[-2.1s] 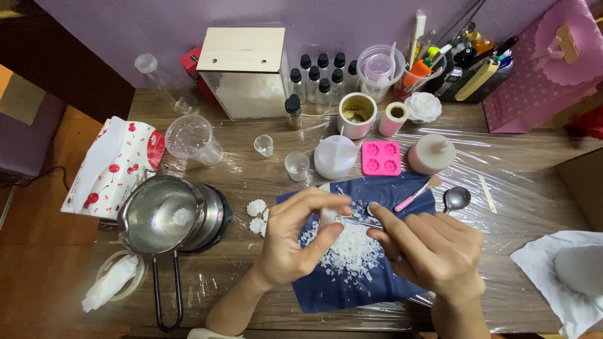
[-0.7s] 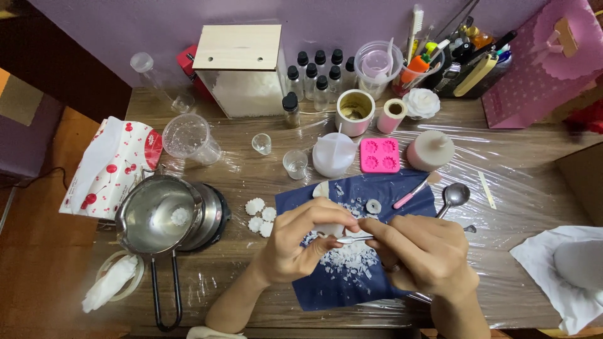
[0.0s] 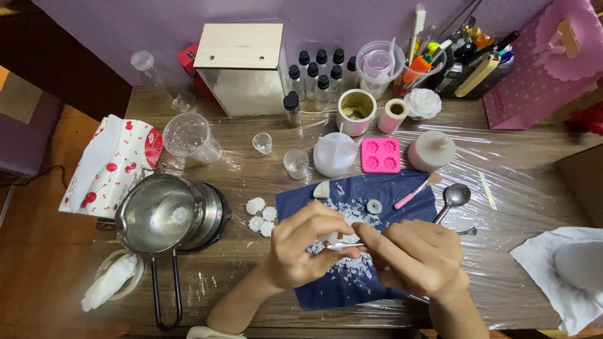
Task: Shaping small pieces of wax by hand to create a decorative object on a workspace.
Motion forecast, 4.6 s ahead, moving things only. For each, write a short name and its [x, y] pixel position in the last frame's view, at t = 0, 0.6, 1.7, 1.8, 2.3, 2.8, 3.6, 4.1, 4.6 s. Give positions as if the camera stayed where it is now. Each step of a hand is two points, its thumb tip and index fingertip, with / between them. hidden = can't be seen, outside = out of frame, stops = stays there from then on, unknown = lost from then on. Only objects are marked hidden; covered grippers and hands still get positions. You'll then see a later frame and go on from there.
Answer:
small white wax candle: [328, 239] [324, 247] [332, 225] [329, 225] [323, 219] [325, 235] [328, 235] [315, 218] [323, 222]
thin metal carving tool: [354, 245] [350, 247] [351, 230] [354, 230] [378, 251] hidden hidden [393, 247] [369, 240]
left hand: [357, 256]/[348, 230] [351, 249]/[338, 235] [348, 234]/[339, 212] [351, 235]/[341, 202] [346, 244]/[327, 204] [345, 246]/[333, 231] [338, 260]/[337, 235] [328, 237]/[329, 219] [325, 237]/[337, 210]
right hand: [384, 240]/[360, 225] [374, 237]/[352, 227] [368, 230]/[354, 206] [377, 228]/[355, 205] [348, 244]/[334, 214] [371, 263]/[329, 233] [356, 246]/[340, 231] [374, 242]/[358, 198] [357, 242]/[344, 214]

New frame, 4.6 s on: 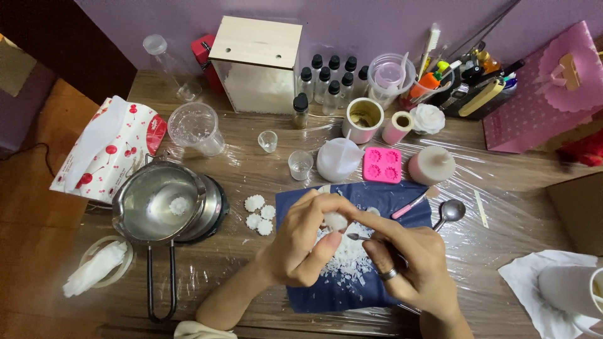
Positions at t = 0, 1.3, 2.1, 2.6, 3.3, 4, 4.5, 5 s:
small white wax candle: [335, 221] [348, 233] [350, 243] [347, 240] [348, 242] [345, 239] [348, 235] [353, 238]
thin metal carving tool: [379, 243] [389, 249] [381, 252] [382, 255] [374, 250] [387, 257] [398, 262] hidden
left hand: [338, 237]/[350, 212] [353, 238]/[359, 229] [353, 254]/[356, 246] [356, 247]/[357, 242] [350, 239]/[350, 243] [353, 244]/[347, 247] [343, 235]/[339, 232] [345, 238]/[340, 230]
right hand: [367, 244]/[356, 216] [394, 254]/[357, 232] [377, 254]/[353, 240] [375, 260]/[349, 247] [371, 246]/[349, 234] [371, 240]/[347, 236] [376, 251]/[358, 222] [370, 252]/[347, 232]

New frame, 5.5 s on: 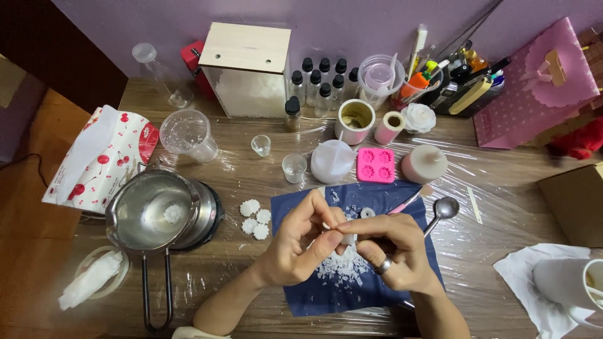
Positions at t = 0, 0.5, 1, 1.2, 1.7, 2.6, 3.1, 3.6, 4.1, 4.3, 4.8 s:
small white wax candle: [346, 236] [342, 218] [346, 227] [347, 230] [345, 226] [343, 231] [340, 229] [338, 231] [340, 232] [342, 232] [329, 217]
left hand: [338, 235]/[328, 230] [336, 215]/[329, 212] [339, 225]/[329, 221] [341, 229]/[330, 227] [337, 224]/[325, 220] [340, 230]/[326, 224] [333, 224]/[324, 215] [337, 228]/[327, 219] [340, 229]/[328, 223] [342, 227]/[330, 223] [329, 216]/[326, 211]
right hand: [358, 247]/[340, 230] [358, 229]/[339, 205] [357, 237]/[341, 217] [361, 237]/[341, 220] [360, 237]/[338, 216] [353, 235]/[341, 224] [358, 244]/[337, 219] [353, 238]/[336, 225] [355, 234]/[337, 224] [359, 233]/[338, 224] [360, 237]/[348, 210]

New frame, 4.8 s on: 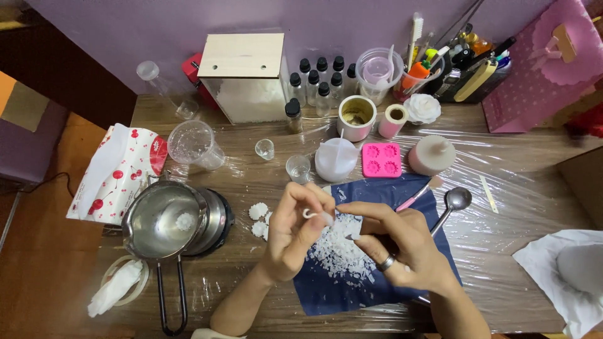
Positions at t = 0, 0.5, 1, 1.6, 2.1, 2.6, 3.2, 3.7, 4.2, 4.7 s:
small white wax candle: [323, 218] [339, 224] [334, 228] [332, 229] [331, 232] [329, 225] [329, 233] [327, 230] [338, 234] [331, 243]
left hand: [322, 218]/[320, 213] [338, 231]/[334, 216] [337, 241]/[323, 221] [335, 242]/[322, 222] [335, 245]/[323, 228] [324, 243]/[316, 218] [330, 252]/[313, 226] [323, 246]/[310, 222] [336, 249]/[351, 219] [326, 256]/[344, 245]
right hand: [357, 237]/[343, 210] [358, 229]/[341, 220] [358, 233]/[341, 223] [356, 235]/[339, 223] [358, 233]/[339, 228] [357, 236]/[341, 211] [348, 241]/[334, 226] [348, 241]/[332, 223] [356, 247]/[341, 227] [350, 258]/[332, 239]

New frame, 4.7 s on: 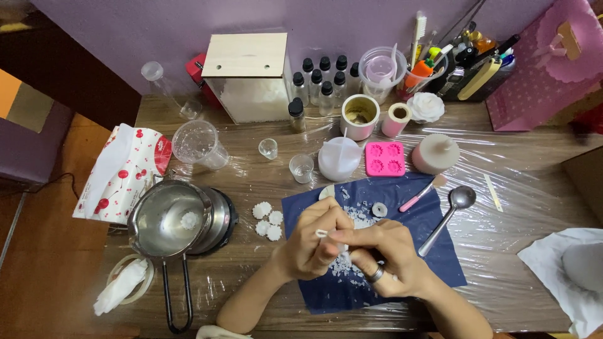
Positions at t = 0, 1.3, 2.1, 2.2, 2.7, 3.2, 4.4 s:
small white wax candle: [334, 240] [334, 238] [331, 237] [332, 237] [336, 238] [329, 229] [334, 236]
left hand: [329, 252]/[347, 242] [329, 243]/[343, 243] [318, 236]/[332, 246] [319, 235]/[334, 245] [328, 235]/[343, 242] [314, 224]/[327, 239] [332, 249]/[347, 231]
right hand: [353, 255]/[335, 236] [351, 249]/[336, 238] [345, 251]/[330, 229] [347, 249]/[332, 231] [347, 246]/[335, 237] [346, 237]/[330, 223] [352, 240]/[341, 231]

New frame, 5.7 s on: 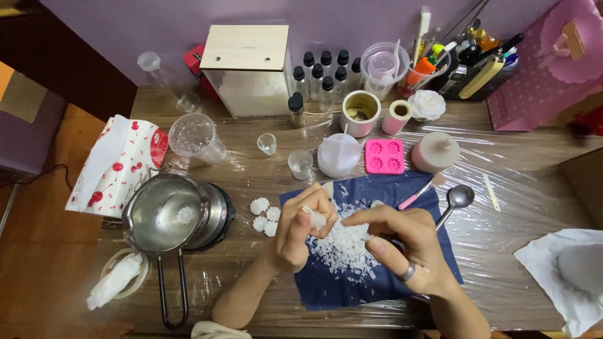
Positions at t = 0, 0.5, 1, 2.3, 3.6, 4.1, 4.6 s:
small white wax candle: [317, 218] [324, 228] [343, 245] [322, 204] [332, 213] [329, 222] [332, 232]
left hand: [302, 213]/[321, 236] [324, 234]/[333, 239] [349, 252]/[375, 235] [321, 207]/[332, 218] [356, 243]/[353, 224] [326, 225]/[335, 195] [346, 275]/[354, 212]
right hand: [370, 241]/[348, 226] [364, 253]/[348, 258] [376, 253]/[358, 264] [367, 239]/[352, 233] [387, 208]/[378, 193] [354, 252]/[334, 214] [355, 250]/[339, 228]

